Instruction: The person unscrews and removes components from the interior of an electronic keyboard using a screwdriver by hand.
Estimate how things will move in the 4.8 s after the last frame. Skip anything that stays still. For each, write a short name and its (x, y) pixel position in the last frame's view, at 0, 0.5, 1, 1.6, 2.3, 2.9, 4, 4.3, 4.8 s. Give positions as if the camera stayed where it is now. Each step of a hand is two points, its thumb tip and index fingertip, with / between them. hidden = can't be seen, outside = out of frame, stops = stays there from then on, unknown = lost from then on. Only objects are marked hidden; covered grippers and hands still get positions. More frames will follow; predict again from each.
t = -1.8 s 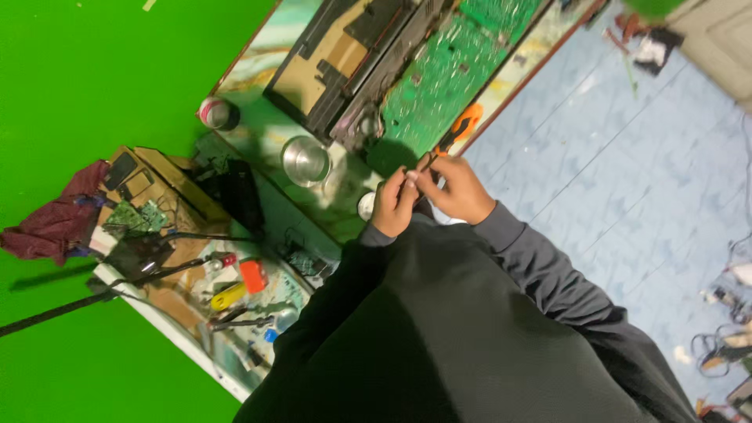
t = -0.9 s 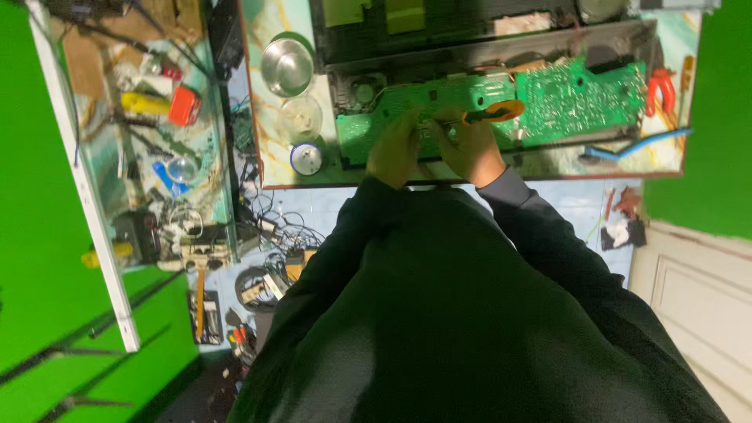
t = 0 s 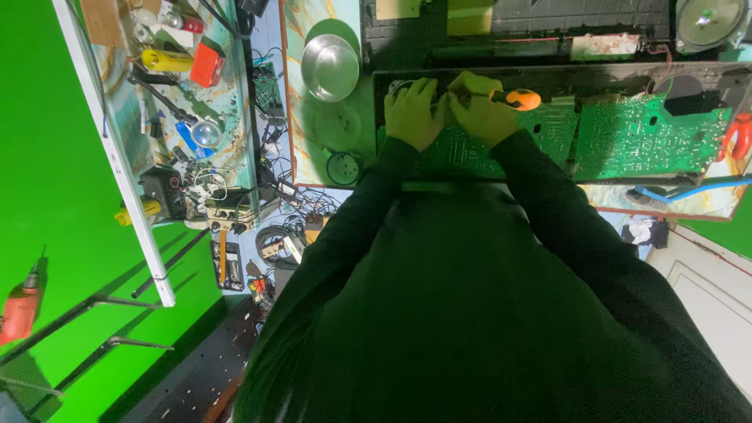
orange and black screwdriver: (498, 96) (492, 83) (513, 87) (496, 89) (493, 93) (485, 84) (447, 94) (436, 79) (442, 91)
left hand: (444, 102)/(434, 81) (446, 110)/(432, 86) (437, 100)/(434, 89) (435, 96)/(430, 83) (437, 99)/(430, 84) (437, 99)/(429, 84) (448, 97)/(457, 77) (445, 82)/(449, 62) (448, 98)/(447, 84)
right hand: (450, 97)/(452, 90) (447, 81)/(447, 76) (446, 77)/(448, 72) (443, 83)/(443, 77) (444, 84)/(443, 79) (443, 82)/(442, 79) (441, 104)/(441, 79) (462, 97)/(469, 55) (437, 91)/(439, 73)

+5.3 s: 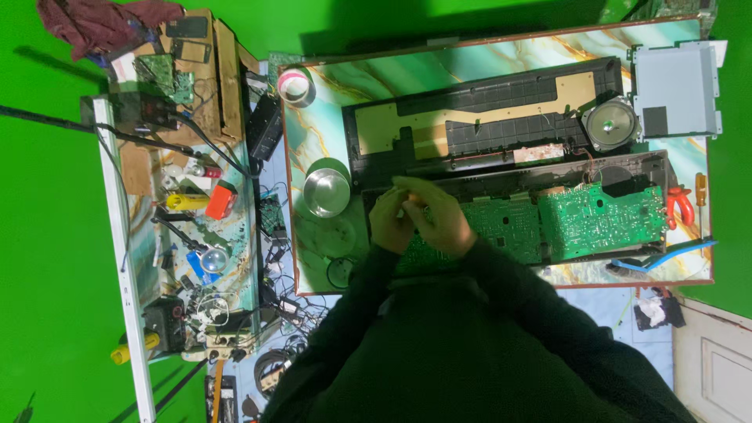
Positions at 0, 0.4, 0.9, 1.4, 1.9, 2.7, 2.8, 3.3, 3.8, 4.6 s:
right hand: (408, 207)/(404, 183) (412, 207)/(411, 190) (412, 200)/(414, 187) (412, 207)/(409, 188) (404, 214)/(405, 192) (410, 207)/(413, 188) (413, 206)/(414, 187) (410, 215)/(409, 197) (414, 206)/(418, 186) (407, 204)/(405, 186)

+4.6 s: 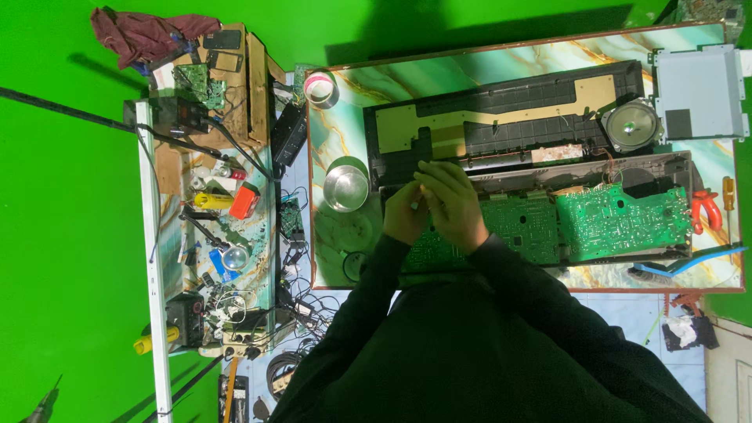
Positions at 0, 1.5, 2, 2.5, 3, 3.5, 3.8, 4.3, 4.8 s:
right hand: (424, 190)/(422, 173) (422, 189)/(423, 171) (422, 193)/(427, 174) (426, 187)/(427, 165) (432, 179)/(431, 162) (425, 188)/(433, 169) (427, 191)/(432, 177) (420, 190)/(426, 172) (413, 201)/(419, 183)

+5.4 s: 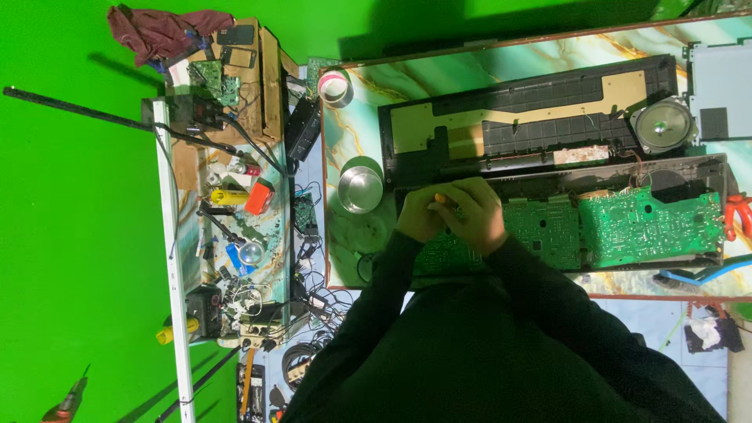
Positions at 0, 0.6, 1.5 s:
orange and black screwdriver: (439, 200) (440, 194) (429, 186)
left hand: (449, 204)/(453, 186) (446, 197)/(451, 184) (442, 190)/(442, 185)
right hand: (436, 201)/(443, 187) (465, 189)/(451, 162) (441, 200)/(450, 201)

